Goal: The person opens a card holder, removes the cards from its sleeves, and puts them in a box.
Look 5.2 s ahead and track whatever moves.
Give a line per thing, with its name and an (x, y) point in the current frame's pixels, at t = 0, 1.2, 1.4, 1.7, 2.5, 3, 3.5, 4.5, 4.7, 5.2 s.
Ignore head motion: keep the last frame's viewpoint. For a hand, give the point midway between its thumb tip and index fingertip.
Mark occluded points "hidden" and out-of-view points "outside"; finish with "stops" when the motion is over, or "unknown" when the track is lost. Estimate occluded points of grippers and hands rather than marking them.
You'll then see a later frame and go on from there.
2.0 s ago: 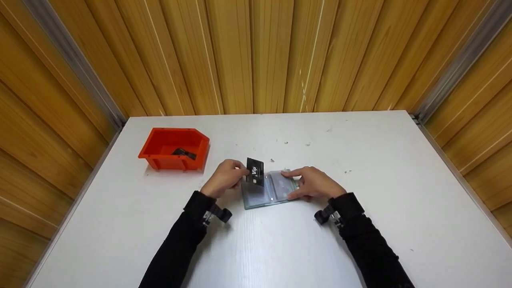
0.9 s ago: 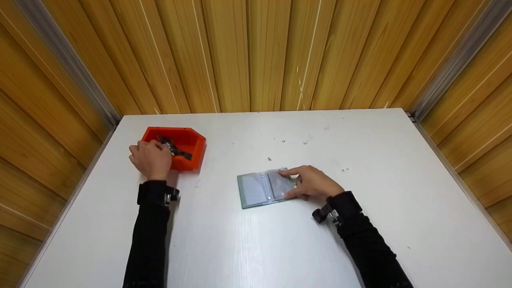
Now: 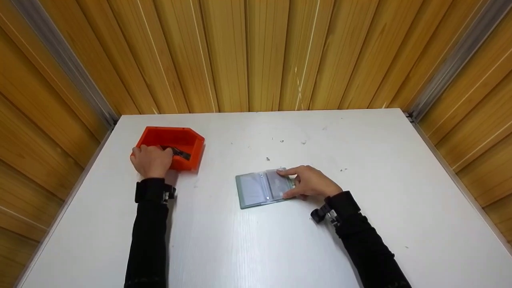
left hand: (167, 158) (164, 148) (162, 140) (202, 142) (252, 193) (253, 188) (255, 182) (272, 183) (273, 185) (273, 179)
right hand: (284, 188) (284, 188) (284, 188) (284, 188) (284, 193) (283, 193) (270, 195) (287, 187) stops

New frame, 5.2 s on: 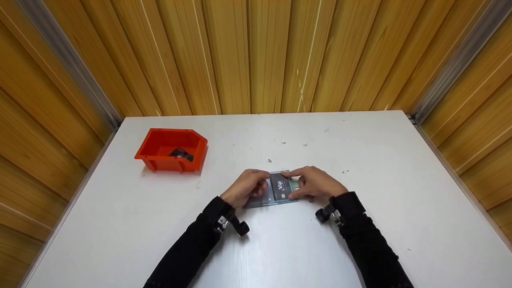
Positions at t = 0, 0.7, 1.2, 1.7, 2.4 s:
black VIP card: (281, 186) (280, 186) (279, 186) (274, 186) (244, 157)
left hand: (275, 181) (278, 194) (276, 194) (269, 192) (245, 168)

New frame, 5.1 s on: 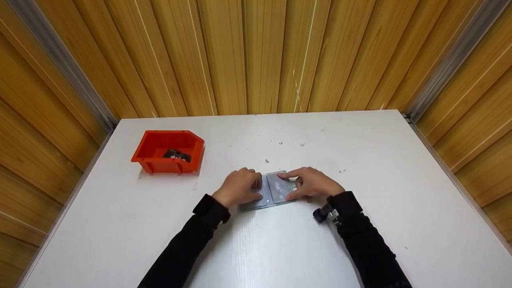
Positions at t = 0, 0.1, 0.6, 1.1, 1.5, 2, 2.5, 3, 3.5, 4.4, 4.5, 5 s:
black VIP card: hidden hidden hidden (277, 185) (277, 185) (277, 185) (277, 185) (277, 185) (277, 185) (276, 186) (274, 186) (255, 177)
left hand: (264, 195) (264, 195) (264, 195) (263, 179) (257, 180) (253, 186) (274, 187) (273, 185) (271, 184) (274, 195) (271, 194) (252, 185)
right hand: (286, 190) (286, 190) (287, 198) (275, 195) (282, 191) (286, 189) stops

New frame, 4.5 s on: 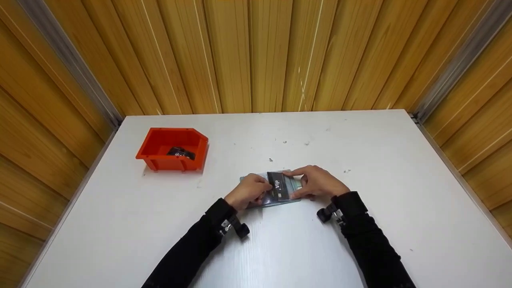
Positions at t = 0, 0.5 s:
black VIP card: (278, 186) (258, 176)
left hand: (275, 193) (256, 184)

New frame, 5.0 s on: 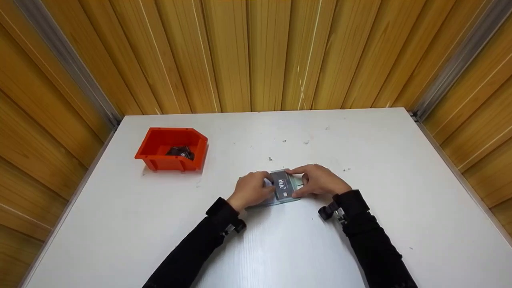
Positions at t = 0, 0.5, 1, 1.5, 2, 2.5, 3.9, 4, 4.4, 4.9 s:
black VIP card: (282, 185) (282, 185) (282, 185) (282, 185) (282, 185) (283, 184) (175, 143) (177, 144) (186, 156) (188, 156)
left hand: (277, 187) (281, 186) (278, 181) (277, 181) (273, 180) (277, 191) (172, 148) (173, 151) (176, 160) (177, 159)

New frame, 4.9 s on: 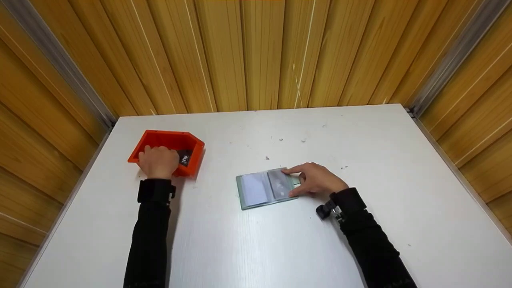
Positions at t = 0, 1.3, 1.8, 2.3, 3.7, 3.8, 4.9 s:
left hand: (173, 160) (262, 194) (264, 179) (249, 188) (270, 178) (272, 181) (270, 191)
right hand: (290, 186) (290, 192) (273, 190) (288, 186) stops

